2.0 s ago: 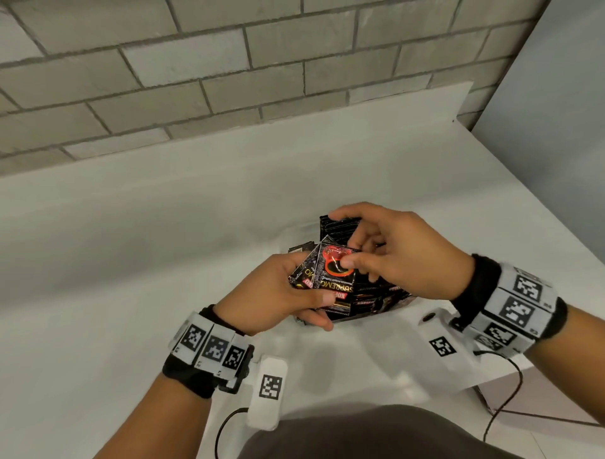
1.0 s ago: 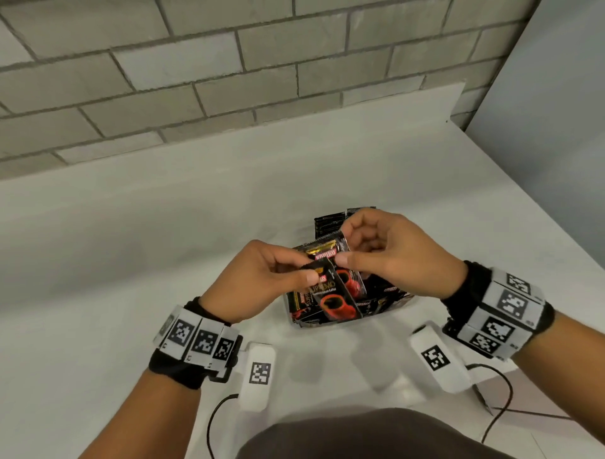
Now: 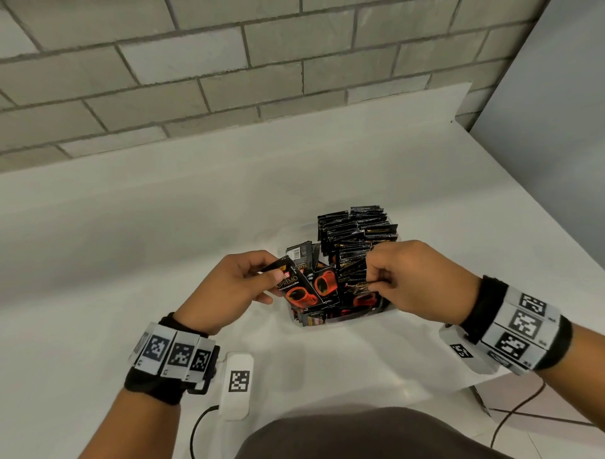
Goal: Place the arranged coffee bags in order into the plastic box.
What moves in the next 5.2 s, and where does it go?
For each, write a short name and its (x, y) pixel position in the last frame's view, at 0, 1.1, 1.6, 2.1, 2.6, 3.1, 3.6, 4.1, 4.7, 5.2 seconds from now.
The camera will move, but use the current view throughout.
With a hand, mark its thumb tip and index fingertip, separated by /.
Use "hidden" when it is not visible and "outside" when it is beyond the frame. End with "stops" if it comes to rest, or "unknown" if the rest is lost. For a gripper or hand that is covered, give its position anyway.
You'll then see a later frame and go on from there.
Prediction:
black and red coffee sachet: (364, 297) (376, 294) (365, 301) (366, 304) (366, 304) hidden hidden hidden hidden hidden
bunch of coffee sachets: (323, 281) (323, 281) (323, 281) (323, 281) (323, 281) (323, 281) (323, 281) (323, 281) (327, 298) (325, 297)
left hand: (278, 273)/(285, 276) (338, 338)/(335, 309) (347, 346)/(348, 312) (338, 326)/(340, 317) (341, 328)/(346, 320) (343, 332)/(355, 307) (346, 331)/(349, 314) (315, 277)/(328, 267) (311, 314)/(328, 267) (316, 323)/(326, 263)
right hand: (375, 289)/(377, 287) (386, 292)/(389, 292) (375, 303)/(378, 293) (380, 289)/(385, 289) (382, 293)/(381, 295) (409, 310)/(405, 303) (404, 314)/(405, 286) (368, 305)/(345, 282) stops

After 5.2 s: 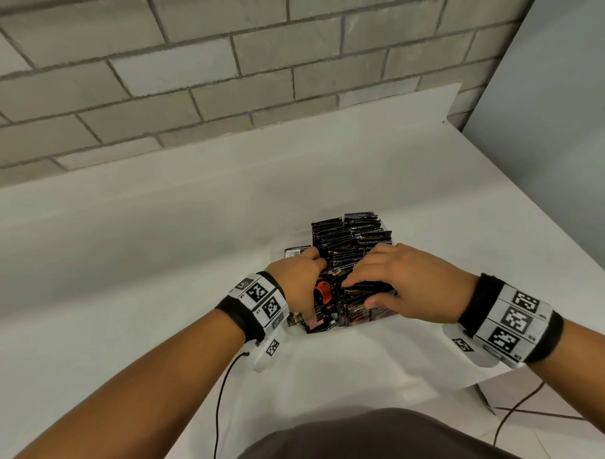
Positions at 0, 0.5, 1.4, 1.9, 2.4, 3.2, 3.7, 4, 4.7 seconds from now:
bunch of coffee sachets: (319, 303) (319, 305) (300, 297) (279, 249) (331, 209) (403, 211) (413, 220) (414, 218) (404, 220)
left hand: (313, 328)/(322, 267) (316, 328)/(323, 282) (298, 313)/(314, 289) (290, 270)/(289, 240) (344, 221)/(330, 197) (328, 289)/(316, 292) (329, 283)/(326, 280) (332, 287)/(329, 277) (320, 260)/(319, 275)
right hand: (365, 304)/(344, 284) (359, 311)/(324, 281) (359, 308)/(332, 287) (355, 324)/(328, 277) (321, 252)/(333, 165) (384, 231)/(398, 169) (391, 242)/(402, 182) (394, 243)/(403, 183) (387, 242)/(394, 180)

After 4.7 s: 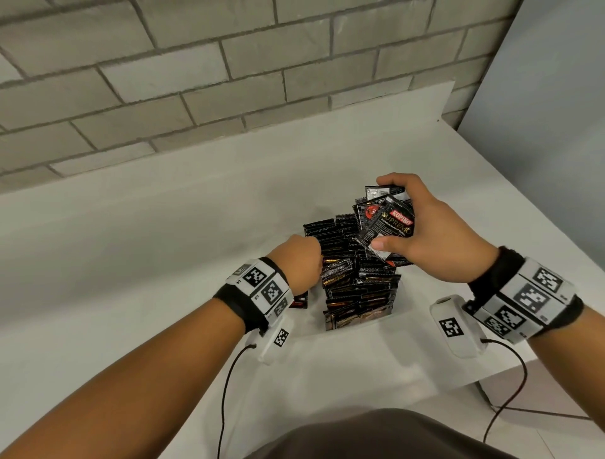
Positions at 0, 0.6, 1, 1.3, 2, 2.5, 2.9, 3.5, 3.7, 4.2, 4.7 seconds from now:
bunch of coffee sachets: (385, 222) (382, 221) (390, 220) (321, 229) (181, 258) (189, 276) (194, 280) (229, 277) (237, 276) (251, 271) (251, 263)
small stack of coffee sachets: (300, 300) (300, 300) (295, 279) (287, 301) (286, 287) (286, 297) (269, 277) (231, 234) (249, 257) (261, 258) hidden
left hand: (311, 262)/(310, 277) (311, 261)/(305, 270) (290, 268)/(296, 258) (334, 273)/(317, 208) (191, 273)/(187, 238) (195, 291)/(194, 258) (206, 296)/(199, 262) (239, 283)/(233, 250) (248, 300)/(245, 252) (257, 271)/(259, 244) (252, 250)/(258, 238)
right hand: (374, 243)/(381, 181) (371, 242)/(376, 180) (376, 243)/(385, 178) (317, 251)/(318, 185) (280, 275)/(291, 267) (290, 313)/(282, 271) (297, 273)/(285, 269) (249, 227)/(237, 207) (256, 248)/(239, 233) (277, 244)/(269, 229) (286, 242)/(265, 241)

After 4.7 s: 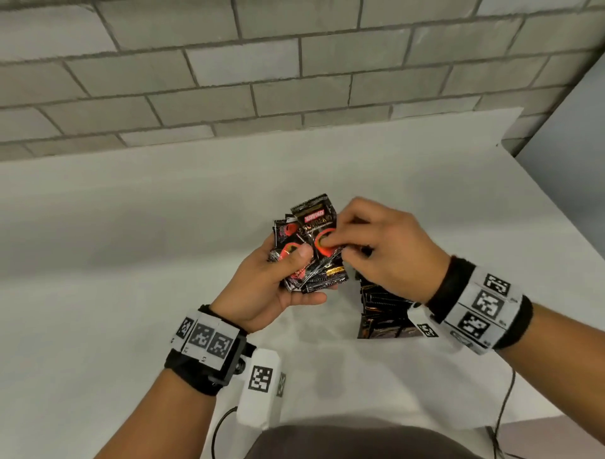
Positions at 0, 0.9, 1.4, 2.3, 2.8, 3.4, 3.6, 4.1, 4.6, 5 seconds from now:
bunch of coffee sachets: (304, 257) (281, 255) (281, 250) (256, 254) (263, 256) (284, 246) (280, 249) (251, 253) (259, 256) (263, 257)
black and red coffee sachet: (319, 227) (332, 226) (314, 258) (335, 245) (338, 249) (335, 255) (334, 258) (334, 258) hidden hidden
black and red coffee sachet: hidden hidden hidden (263, 255) (266, 256) (293, 248) (315, 232) (327, 243) (333, 246) (333, 249)
black and red coffee sachet: hidden hidden hidden hidden hidden hidden hidden (257, 252) (263, 256) (268, 257)
left hand: (311, 245)/(312, 234) (286, 253)/(286, 233) (291, 256)/(290, 230) (258, 254)/(257, 234) (265, 256)/(265, 235) (293, 245)/(291, 228) (286, 250)/(288, 231) (254, 253)/(256, 236) (263, 256)/(264, 238) (268, 256)/(268, 238)
right hand: (343, 243)/(324, 238) (344, 229)/(337, 190) (320, 251)/(312, 228) (341, 223)/(338, 226) (344, 226)/(341, 229) (299, 258)/(304, 233) (321, 238)/(309, 218) (337, 230)/(336, 235) (337, 237)/(346, 232) (334, 236)/(338, 217)

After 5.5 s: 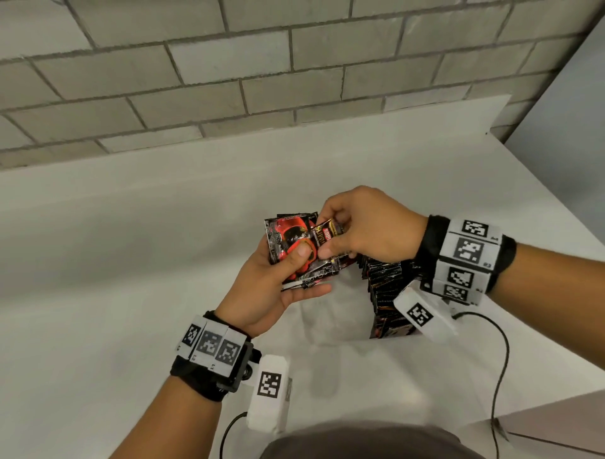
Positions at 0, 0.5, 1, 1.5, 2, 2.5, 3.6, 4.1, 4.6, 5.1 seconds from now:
bunch of coffee sachets: (300, 250) (257, 250) (267, 256) (269, 256) (279, 246) (278, 252) (282, 255) (301, 243) (300, 253) (287, 249)
black and red coffee sachet: (312, 245) (339, 238) (340, 250) (339, 248) (341, 259) (341, 259) hidden hidden hidden hidden
black and red coffee sachet: hidden (266, 250) (276, 258) (279, 258) (291, 246) (333, 220) (344, 255) (349, 265) (349, 265) hidden
black and red coffee sachet: hidden hidden hidden hidden hidden (289, 266) (292, 271) (312, 262) (334, 229) (345, 243)
black and red coffee sachet: hidden hidden hidden hidden hidden (261, 234) (268, 238) (297, 222) (302, 237) (294, 237)
left hand: (303, 248)/(306, 231) (260, 250)/(257, 231) (271, 258)/(268, 239) (273, 258)/(271, 239) (283, 247)/(283, 230) (278, 246)/(282, 232) (284, 249)/(284, 234) (299, 239)/(308, 227) (298, 253)/(302, 238) (285, 248)/(284, 231)
right hand: (318, 254)/(317, 229) (345, 225)/(330, 214) (340, 252)/(348, 235) (348, 251)/(353, 234) (301, 247)/(321, 240) (352, 211)/(351, 206) (355, 236)/(354, 234) (325, 254)/(327, 236) (353, 203)/(339, 205) (344, 230)/(347, 219)

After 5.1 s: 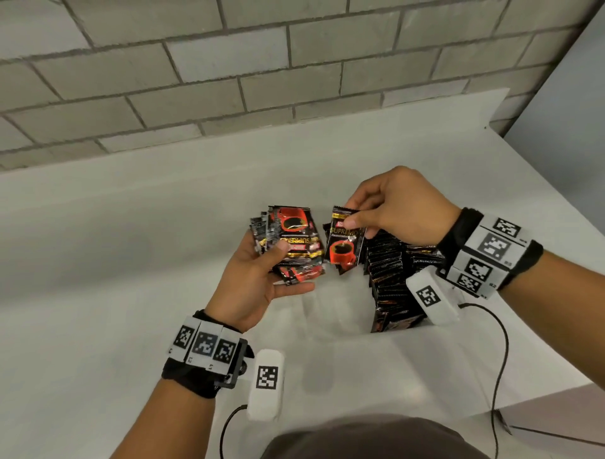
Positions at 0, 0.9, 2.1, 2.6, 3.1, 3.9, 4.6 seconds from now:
bunch of coffee sachets: (288, 244) (278, 248) (298, 250) (268, 250) (271, 254) (311, 270) (281, 237)
black and red coffee sachet: (346, 238) (347, 257) (351, 266) (351, 266) hidden hidden hidden
black and red coffee sachet: (295, 232) (282, 240) (331, 235) (344, 233) (345, 255) hidden hidden
black and red coffee sachet: hidden hidden (297, 244) (266, 245) (269, 248) (316, 228) (335, 262)
left hand: (287, 244)/(285, 227) (278, 249)/(277, 231) (313, 261)/(299, 230) (278, 262)/(267, 235) (280, 265)/(269, 238) (323, 281)/(311, 245) (297, 251)/(282, 228)
right hand: (345, 224)/(348, 213) (344, 247)/(346, 227) (329, 219)/(322, 213) (347, 220)/(347, 215) (347, 248)/(344, 234) (323, 222)/(326, 209) (322, 250)/(334, 243)

